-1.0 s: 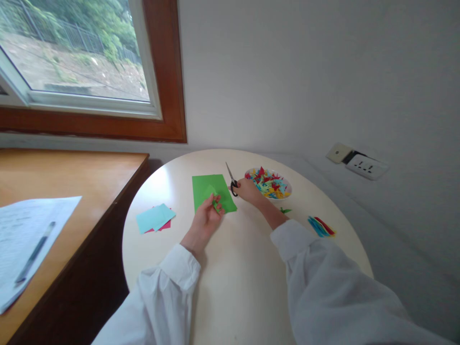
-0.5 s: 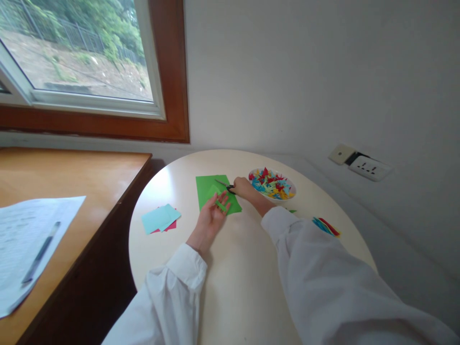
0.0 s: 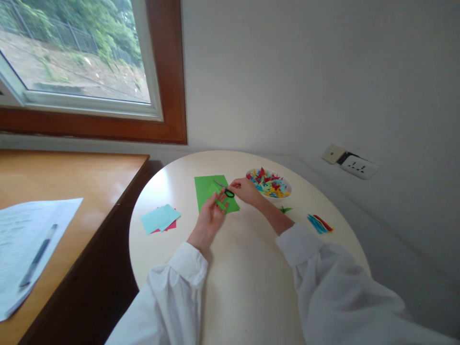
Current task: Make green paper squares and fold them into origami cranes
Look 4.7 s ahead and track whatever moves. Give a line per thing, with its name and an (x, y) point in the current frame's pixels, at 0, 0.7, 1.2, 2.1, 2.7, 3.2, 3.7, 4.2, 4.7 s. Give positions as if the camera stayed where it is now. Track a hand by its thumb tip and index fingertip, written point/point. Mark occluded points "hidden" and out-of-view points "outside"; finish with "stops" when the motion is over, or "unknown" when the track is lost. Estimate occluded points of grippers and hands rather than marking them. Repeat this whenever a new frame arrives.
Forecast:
small green paper square: (216, 196) (218, 197) (219, 196) (223, 202) (226, 204) (237, 214) (245, 214) stops
thin green paper strip: hidden (223, 205) (290, 194) (311, 212) (324, 222) stops
left hand: (216, 192)/(218, 193) (219, 194)/(221, 192) (218, 197)/(219, 196) (221, 201)/(218, 201) (224, 203)/(222, 199) (241, 215)/(233, 216) (247, 217)/(238, 217) (248, 224)/(243, 216) (246, 212)/(237, 203)
right hand: (229, 187)/(228, 190) (224, 211)/(222, 214) (292, 201)/(292, 208) unknown

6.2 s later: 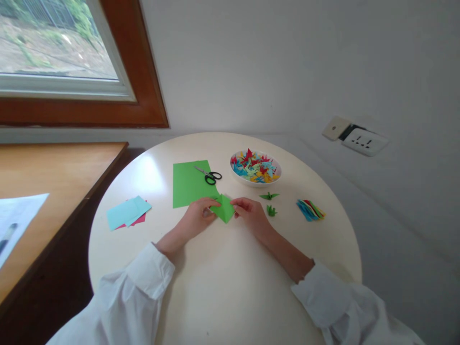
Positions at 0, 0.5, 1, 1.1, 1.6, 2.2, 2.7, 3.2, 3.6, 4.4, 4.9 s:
small green paper square: (224, 208) (227, 211) (226, 213) (226, 212) (228, 214) (231, 219) stops
left hand: (214, 215)/(222, 209) (219, 215)/(223, 213) (218, 219)/(222, 216) (217, 219)/(222, 216) (223, 220)/(223, 229) (223, 223)/(223, 228) (223, 224)/(224, 230) stops
right hand: (233, 206)/(230, 205) (235, 216)/(226, 215) (235, 216)/(228, 218) (236, 217)/(228, 218) (235, 215)/(235, 222) (236, 216)/(237, 222) stops

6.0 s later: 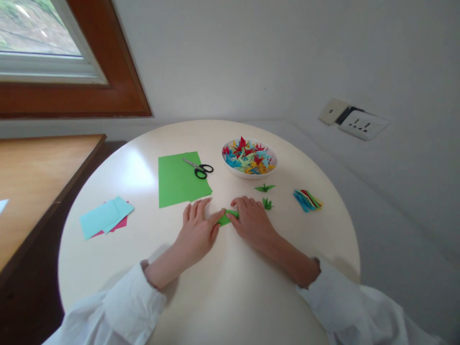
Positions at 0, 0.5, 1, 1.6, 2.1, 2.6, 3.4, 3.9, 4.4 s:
left hand: (215, 223)/(223, 211) (211, 224)/(223, 212) (211, 224)/(223, 211) (212, 223)/(223, 211) (214, 225)/(229, 220) (215, 232)/(220, 228) (225, 241)/(230, 228) (226, 239)/(230, 229) (219, 235)/(227, 227)
right hand: (230, 213)/(232, 208) (245, 208)/(237, 205) (235, 230)/(224, 224) (234, 233)/(224, 227) (239, 230)/(230, 225) (238, 229)/(230, 225) (239, 229)/(230, 226) (245, 225)/(237, 223) (244, 222)/(238, 220)

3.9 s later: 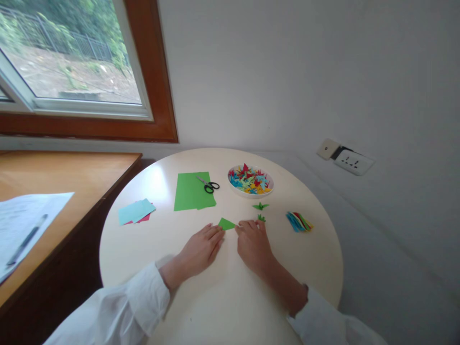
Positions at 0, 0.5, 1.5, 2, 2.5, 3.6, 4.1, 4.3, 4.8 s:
left hand: (222, 241)/(227, 235) (217, 237)/(225, 233) (216, 231)/(221, 225) (209, 231)/(217, 232) (216, 229)/(217, 232) (215, 230)/(218, 231) (215, 232)/(219, 234) (214, 233)/(219, 232) (216, 236)/(221, 237)
right hand: (240, 233)/(234, 232) (239, 231)/(235, 230) (232, 233)/(228, 230) (235, 233)/(221, 227) (233, 229)/(225, 228) (232, 233)/(229, 234) (231, 236)/(229, 238) (231, 236)/(229, 239) (232, 238)/(229, 232)

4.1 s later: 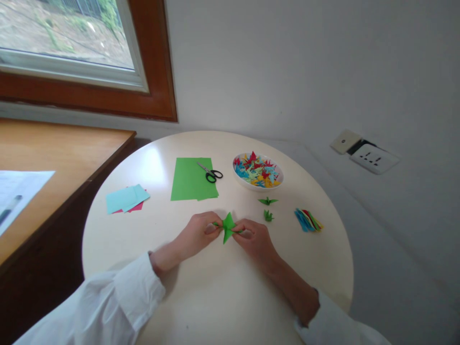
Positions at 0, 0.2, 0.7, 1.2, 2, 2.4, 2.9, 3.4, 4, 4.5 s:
small green paper square: (229, 227) (228, 227) (229, 229) (229, 228) (231, 226) (228, 223) (222, 218) (222, 218) (225, 220) (225, 221)
left hand: (216, 228)/(221, 230) (216, 229)/(222, 228) (218, 232)/(223, 234) (222, 230)/(225, 232) (228, 235)/(222, 236) (229, 230)/(220, 233) (226, 223)/(218, 227) (228, 222)/(220, 229) (230, 226)/(221, 231) (230, 228)/(220, 231)
right hand: (234, 232)/(232, 235) (234, 233)/(232, 236) (235, 235)/(232, 229) (232, 232)/(232, 225) (230, 231)/(234, 232) (227, 230)/(226, 231) (230, 226)/(231, 228) (232, 224)/(231, 213) (232, 223)/(231, 219) (230, 224)/(231, 219)

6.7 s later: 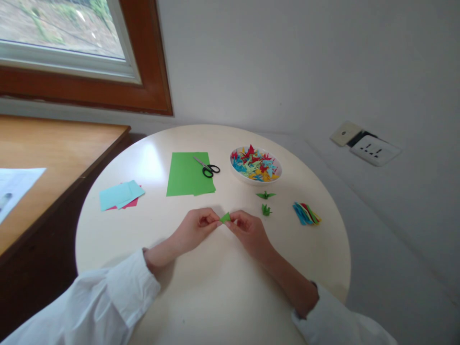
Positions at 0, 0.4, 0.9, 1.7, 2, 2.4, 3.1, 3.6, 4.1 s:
small green paper square: (225, 218) (226, 218) (226, 220) (211, 191) (204, 174) (225, 135) (223, 134) (226, 135) (228, 132)
left hand: (225, 223)/(219, 228) (223, 223)/(219, 228) (225, 226)/(222, 228) (209, 195)/(204, 198) (207, 172)/(199, 177) (227, 137)/(219, 146) (230, 130)/(217, 145) (228, 124)/(210, 150) (227, 118)/(206, 149)
right hand: (226, 221)/(225, 223) (226, 222)/(225, 223) (227, 221)/(227, 226) (229, 216)/(225, 218) (232, 207)/(228, 211) (255, 111)/(246, 146) (233, 110)/(236, 154) (224, 113)/(235, 155) (221, 118)/(234, 151)

